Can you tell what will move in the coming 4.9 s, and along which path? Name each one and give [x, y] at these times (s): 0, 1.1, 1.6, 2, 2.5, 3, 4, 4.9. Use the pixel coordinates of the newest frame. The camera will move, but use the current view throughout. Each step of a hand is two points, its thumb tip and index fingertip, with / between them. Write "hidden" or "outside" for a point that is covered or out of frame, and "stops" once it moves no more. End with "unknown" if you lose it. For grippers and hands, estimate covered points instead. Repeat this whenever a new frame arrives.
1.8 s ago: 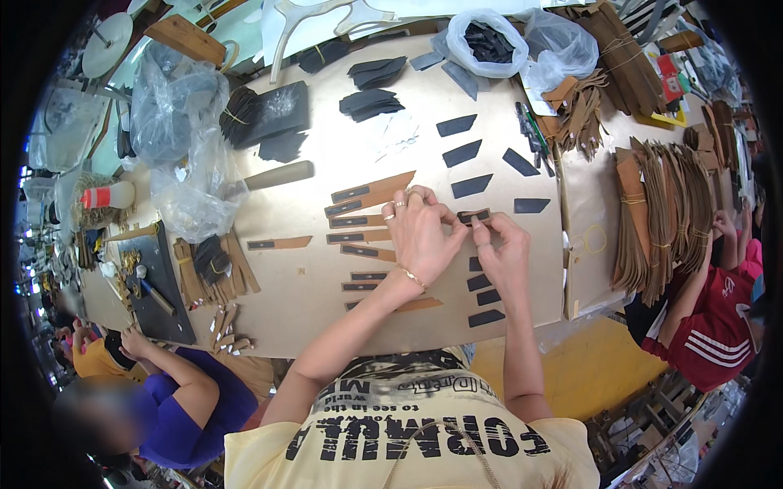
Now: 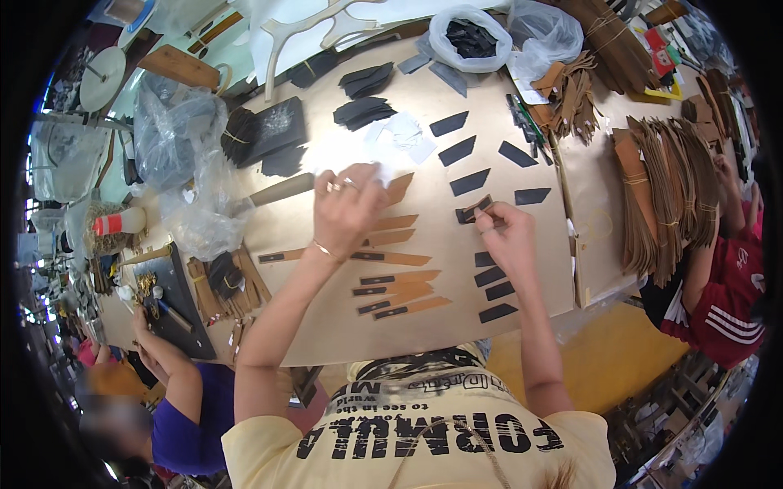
brown leather strip with black backing: [475, 210] [462, 216] [474, 214] [494, 207] [266, 319] hidden hidden hidden
brown leather strip with black end: [390, 258] [390, 258] [390, 258] [390, 258] [387, 253] [381, 250] [448, 273] [456, 264]
brown-strip backing patch, black and slanted: [486, 259] [486, 259] [486, 259] [486, 259] [486, 259] [486, 259] hidden [472, 243]
small white paper piece: [383, 174] [455, 205] [459, 203] hidden hidden hidden hidden hidden
left hand: [374, 185]/[375, 187] [445, 245]/[458, 228] [456, 251]/[460, 225] [481, 210]/[477, 189] [261, 324]/[258, 319] [338, 288]/[332, 276] [425, 288]/[438, 279] [464, 277]/[470, 267]
right hand: [478, 213]/[479, 217] [478, 236]/[468, 217] [475, 237]/[469, 213] [492, 208]/[495, 200] [417, 270]/[417, 255] [408, 266]/[388, 249] [457, 277]/[475, 235] [489, 251]/[481, 240]

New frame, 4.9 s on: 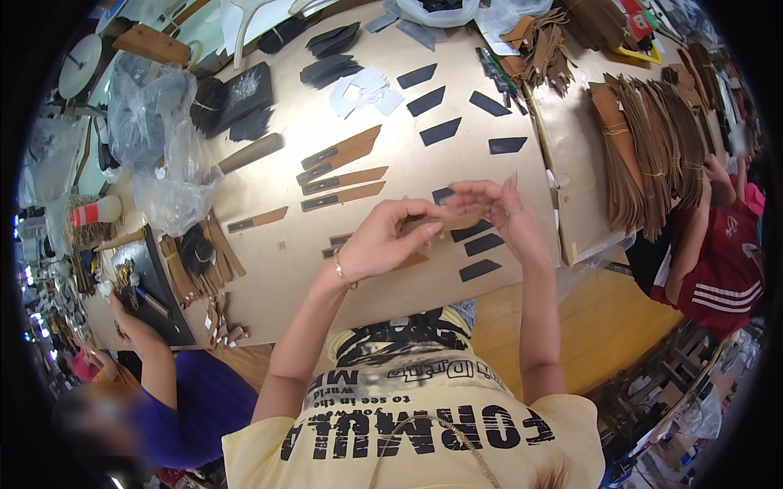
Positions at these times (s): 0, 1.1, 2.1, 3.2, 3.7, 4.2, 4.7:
brown leather strip with black end: [431, 218] [441, 200] [442, 198] [454, 195] stops
left hand: [440, 229]/[446, 220] [426, 202]/[421, 202] [424, 199]/[422, 201] [425, 221]/[427, 209] [438, 204]/[434, 185] [439, 218]/[440, 206] [393, 114]/[388, 107]
right hand: [465, 200]/[456, 191] [454, 200]/[469, 178] [454, 198]/[473, 177] [482, 187]/[496, 177] [439, 223]/[448, 200] [459, 196]/[465, 206] [460, 193]/[469, 204]

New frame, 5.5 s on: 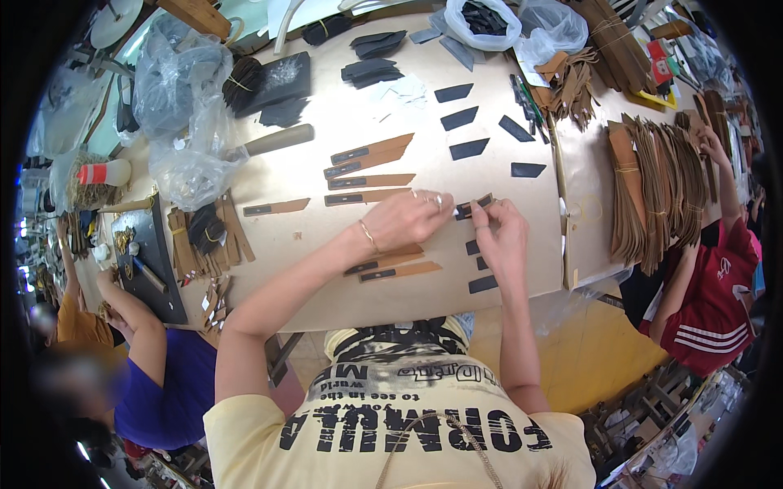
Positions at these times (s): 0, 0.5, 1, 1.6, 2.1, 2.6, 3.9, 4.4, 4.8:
brown leather strip with black end: [473, 205] [476, 205] [475, 206] [458, 210] [488, 204] [217, 294] hidden hidden hidden
brown leather strip with black end: [401, 249] [401, 249] [401, 249] [401, 249] [401, 249] [401, 249] [397, 234] [447, 231] [451, 236]
black slanted patch: [473, 247] [473, 247] [473, 247] [473, 247] [473, 247] [473, 247] [473, 247] [483, 242] [461, 220]
left hand: [436, 212]/[449, 204] [442, 224]/[456, 214] [442, 215]/[453, 208] [442, 232]/[457, 221] [472, 214]/[469, 203] [204, 308]/[202, 304] [369, 232]/[376, 226] [409, 240]/[417, 233] [418, 245]/[429, 242]
right hand: [476, 207]/[483, 218] [477, 206]/[482, 216] [469, 221]/[475, 220] [455, 234]/[467, 218] [497, 206]/[502, 198] [440, 213]/[440, 205] [496, 235]/[504, 217] [489, 237]/[501, 228] [480, 222]/[488, 214]

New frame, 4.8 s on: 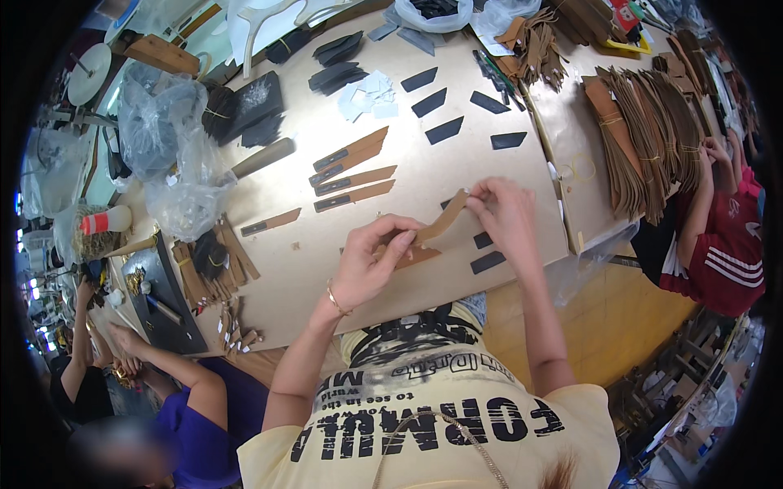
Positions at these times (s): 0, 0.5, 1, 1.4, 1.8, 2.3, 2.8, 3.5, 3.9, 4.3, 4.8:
brown leather strip with black end: [440, 219] [450, 221] [445, 209] [443, 208] [444, 212] [446, 207] [446, 206] [453, 201] stops
left hand: [410, 234]/[421, 229] [439, 221]/[436, 215] [436, 215]/[433, 215] [431, 220]/[428, 217] [428, 229]/[433, 217] [425, 226]/[436, 211] [422, 229]/[436, 211] [427, 238]/[435, 207] stops
right hand: [472, 202]/[478, 192] [463, 216]/[461, 181] [458, 199]/[451, 166] [455, 204]/[452, 176] [461, 199]/[460, 176] [458, 197]/[468, 169] [458, 197]/[469, 168] [477, 191]/[483, 162] [476, 186]/[488, 164] [476, 191]/[482, 180] [478, 197]/[494, 182]

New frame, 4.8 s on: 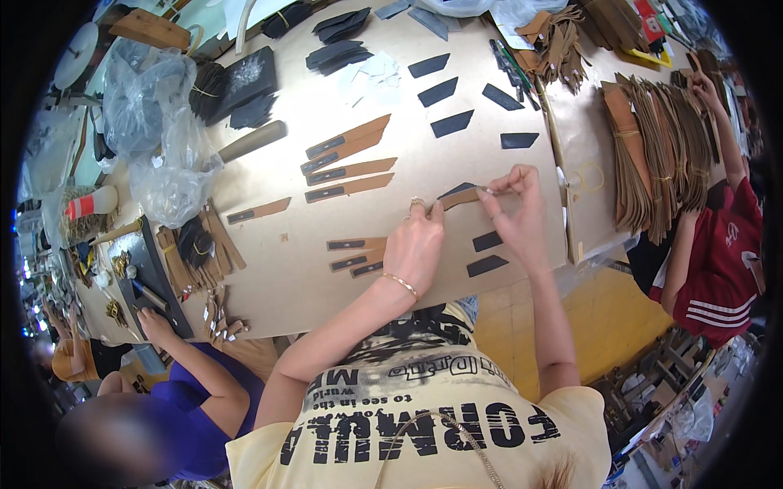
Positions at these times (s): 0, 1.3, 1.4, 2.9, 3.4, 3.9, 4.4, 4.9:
brown leather strip with black end: [455, 198] [466, 186] [464, 190] [461, 191] [462, 188] [475, 182] [469, 186] [458, 190]
small white paper piece: hidden hidden hidden hidden [439, 199] [448, 191] [456, 184] [443, 199]
left hand: [422, 237]/[432, 201] [451, 205]/[451, 192] [448, 203]/[447, 191] [342, 110]/[342, 111] [443, 216]/[442, 214] [464, 209]/[458, 202] [465, 218]/[463, 207] [431, 227]/[425, 198]
right hand: [481, 197]/[499, 183] [457, 206]/[460, 202] [458, 203]/[461, 201] [470, 189]/[472, 191] [469, 187]/[472, 188] [484, 177]/[478, 178] [474, 196]/[468, 186] [471, 209]/[462, 184]

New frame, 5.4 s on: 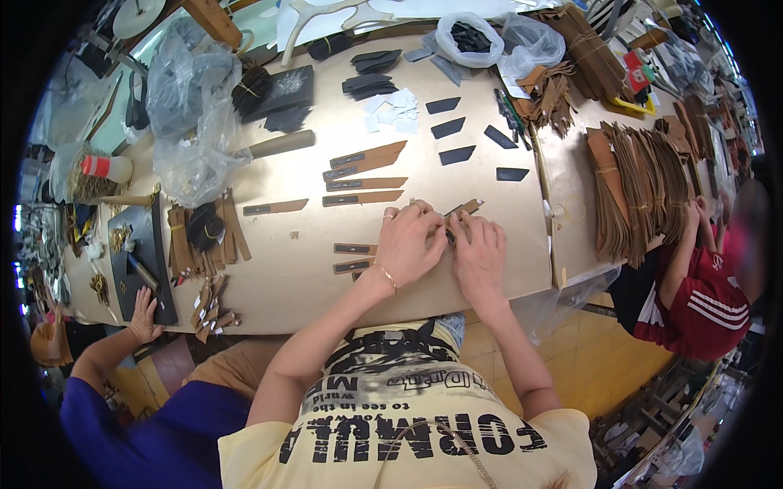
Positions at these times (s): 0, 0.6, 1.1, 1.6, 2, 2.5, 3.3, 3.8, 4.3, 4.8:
brown leather strip with black end: [461, 210] [463, 213] [471, 214] [247, 275] hidden hidden hidden hidden hidden hidden
brown leather strip with black end: [358, 275] [358, 275] [358, 275] [358, 275] [388, 271] [393, 274] [446, 252] [448, 218] stops
left hand: [438, 230]/[439, 221] [445, 234]/[445, 209] [457, 217]/[448, 190] [235, 283]/[232, 271] [292, 291]/[284, 273] [372, 277]/[379, 267] [428, 261]/[438, 248] [426, 227]/[421, 219] [426, 226]/[425, 225] [426, 238]/[438, 223]
right hand: [461, 243]/[457, 215] [469, 245]/[454, 220] [469, 215]/[474, 207] [371, 260]/[369, 244] [418, 282]/[404, 272] [437, 254]/[443, 230] [474, 247]/[472, 209] [457, 219]/[473, 187] [456, 220]/[473, 196] [473, 214]/[491, 186]

